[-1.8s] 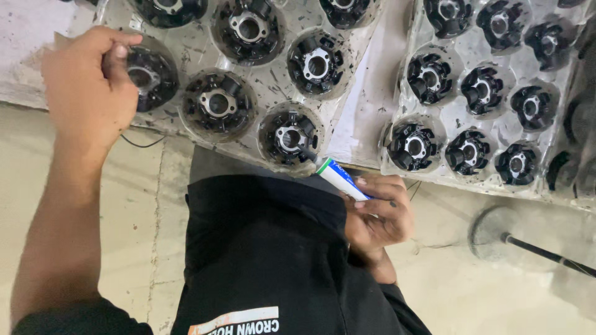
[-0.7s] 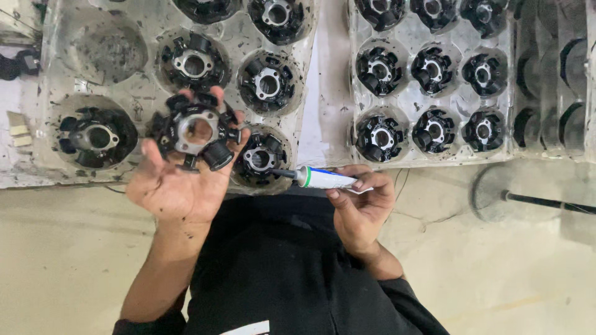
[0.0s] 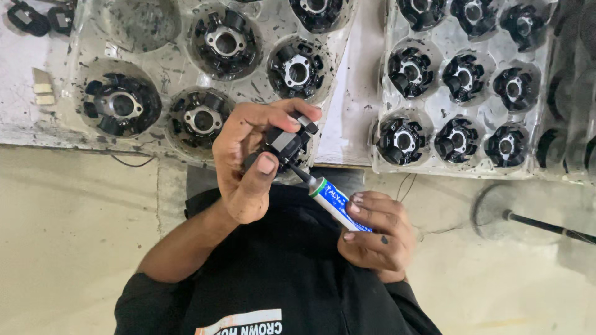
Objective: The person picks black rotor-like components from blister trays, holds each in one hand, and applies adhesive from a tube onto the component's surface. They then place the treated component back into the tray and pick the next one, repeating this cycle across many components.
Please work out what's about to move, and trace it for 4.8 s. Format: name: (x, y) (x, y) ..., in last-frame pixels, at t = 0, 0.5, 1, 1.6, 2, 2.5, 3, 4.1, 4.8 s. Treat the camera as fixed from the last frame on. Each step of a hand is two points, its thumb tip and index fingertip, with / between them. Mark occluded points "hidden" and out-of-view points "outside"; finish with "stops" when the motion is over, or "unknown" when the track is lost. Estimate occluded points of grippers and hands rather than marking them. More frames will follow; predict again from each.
blue and white adhesive tube: (337, 203) (336, 200) (343, 193) (340, 192) (348, 192) (339, 197) (338, 190) (347, 193) (349, 207)
black rotor with metal hub: (282, 146) (283, 141) (267, 133) (273, 137) (240, 117) (187, 70) (148, 36) stops
black rotor with metal hub: (202, 120) (202, 120) (202, 120) (202, 120) (202, 120) (202, 120) (202, 120) (238, 154) (285, 159)
left hand: (272, 158)/(287, 130) (274, 145)/(289, 120) (228, 121)/(263, 97) (235, 118)/(272, 105) (183, 98)/(232, 91) unknown
right hand: (340, 215)/(357, 232) (341, 211)/(352, 225) (347, 199)/(360, 226) (347, 199)/(356, 220) (348, 193)/(368, 218) (342, 202)/(362, 223) (340, 194)/(359, 216) (349, 197)/(376, 215) (344, 213)/(377, 236)

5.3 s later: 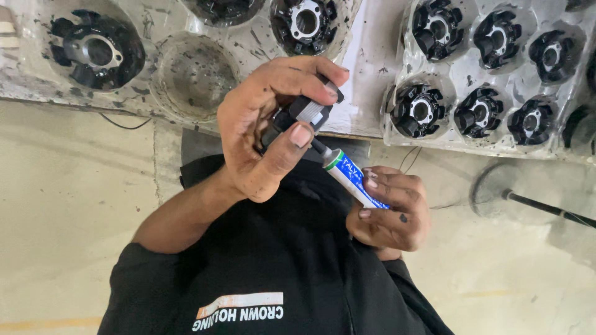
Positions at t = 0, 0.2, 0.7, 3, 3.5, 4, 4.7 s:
blue and white adhesive tube: (351, 178) (351, 178) (354, 179) (362, 159) (385, 149) (360, 165) (347, 177)
black rotor with metal hub: (298, 115) (298, 113) (280, 106) (198, 82) stops
black rotor with metal hub: (223, 4) (223, 4) (223, 4) (223, 4) (236, 52) (239, 93) (292, 121)
left hand: (304, 129)/(320, 92) (300, 120)/(316, 85) (258, 108)/(280, 66) unknown
right hand: (361, 183)/(371, 211) (360, 188)/(370, 209) (360, 181)/(375, 210) (361, 164)/(389, 184) (387, 160)/(414, 170) (362, 174)/(400, 187) (352, 179)/(366, 207)

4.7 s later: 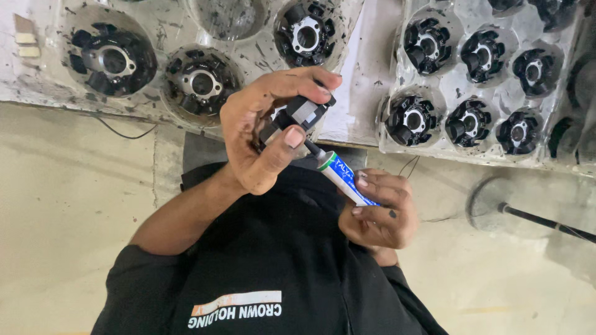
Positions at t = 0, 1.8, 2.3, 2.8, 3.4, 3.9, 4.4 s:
blue and white adhesive tube: (345, 180) (349, 171) (368, 171) (376, 167) (399, 150) (366, 149) (367, 158)
black rotor with metal hub: (294, 115) (291, 115) (267, 73) (238, 21) stops
black rotor with metal hub: (305, 37) (305, 37) (305, 37) (305, 37) (348, 75) (244, 71) (258, 88)
left hand: (298, 131)/(313, 97) (249, 92)/(289, 80) unknown
right hand: (349, 181)/(363, 209) (351, 172)/(372, 199) (364, 176)/(395, 196) (371, 174)/(399, 193) (403, 165)/(419, 172) (367, 161)/(389, 159) (365, 172)/(394, 177)

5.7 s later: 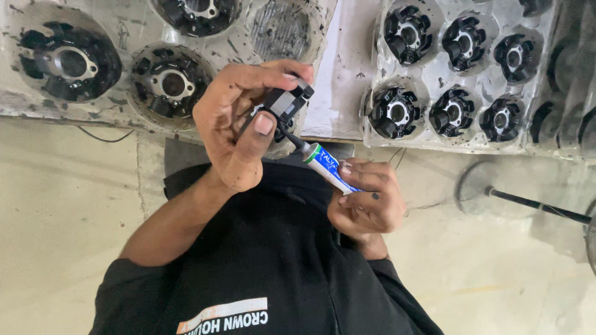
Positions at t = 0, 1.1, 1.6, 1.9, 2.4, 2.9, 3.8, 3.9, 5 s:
blue and white adhesive tube: (330, 167) (331, 161) (329, 158) (362, 160) (368, 157) (351, 152) (320, 155) (319, 159) (324, 163)
black rotor with metal hub: (277, 110) (261, 109) (258, 104) (264, 18) (283, 31) stops
black rotor with metal hub: (268, 117) (268, 117) (268, 117) (268, 117) (268, 117) (265, 129) (254, 97) (257, 102) (260, 102)
left hand: (267, 119)/(282, 81) (218, 88)/(259, 73) (207, 78)/(258, 66) outside (289, 83)/(280, 75) (289, 164)/(268, 134) (242, 98)/(260, 72) (245, 105)/(262, 78) (233, 92)/(259, 71)
right hand: (340, 173)/(349, 198) (336, 162)/(355, 190) (335, 160)/(357, 188) (355, 166)/(384, 188) (360, 161)/(387, 182) (348, 157)/(375, 175) (326, 157)/(343, 181) (325, 161)/(343, 187) (336, 167)/(345, 188)

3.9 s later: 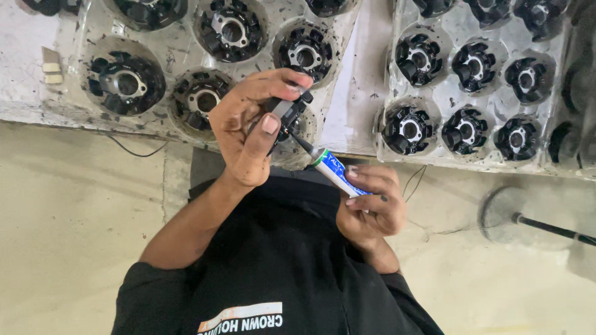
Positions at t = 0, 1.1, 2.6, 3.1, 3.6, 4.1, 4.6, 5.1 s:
blue and white adhesive tube: (336, 173) (340, 176) (387, 164) (384, 174) (392, 182) (349, 154) (336, 181) (333, 183)
black rotor with metal hub: (282, 116) (285, 117) (294, 137) (286, 136) stops
black rotor with metal hub: hidden hidden hidden hidden hidden (260, 108) (282, 137) (284, 140)
left hand: (271, 120)/(287, 97) (261, 109)/(284, 91) (287, 120)/(298, 113) unknown
right hand: (342, 175)/(358, 200) (352, 181)/(360, 201) (382, 168)/(411, 192) (376, 176)/(401, 198) (393, 190)/(416, 201) (347, 161)/(376, 171) (346, 185)/(361, 205) (348, 189)/(354, 207)

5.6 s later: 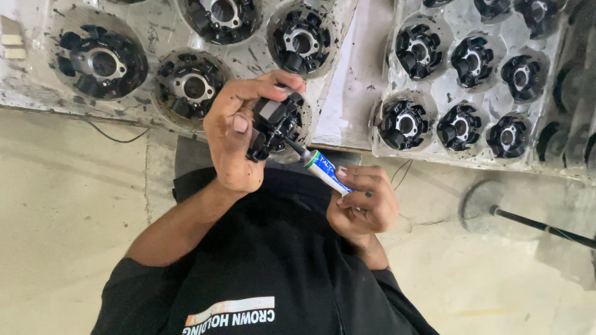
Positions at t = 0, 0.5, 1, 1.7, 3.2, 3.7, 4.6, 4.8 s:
blue and white adhesive tube: (327, 172) (342, 167) (346, 162) (335, 167) (338, 153) (337, 156) (336, 135) (335, 139)
black rotor with metal hub: (275, 124) (262, 113) (272, 116) (273, 119) hidden outside stops
black rotor with metal hub: hidden hidden hidden hidden hidden hidden outside (188, 39)
left hand: (237, 119)/(276, 98) (214, 100)/(251, 78) (230, 96)/(267, 79) (235, 96)/(270, 86) unknown
right hand: (339, 177)/(349, 198) (337, 169)/(364, 190) (342, 167)/(369, 189) (342, 169)/(355, 194) (336, 159)/(352, 173) (337, 162)/(352, 176) (338, 147)/(358, 149) (336, 151)/(358, 152)

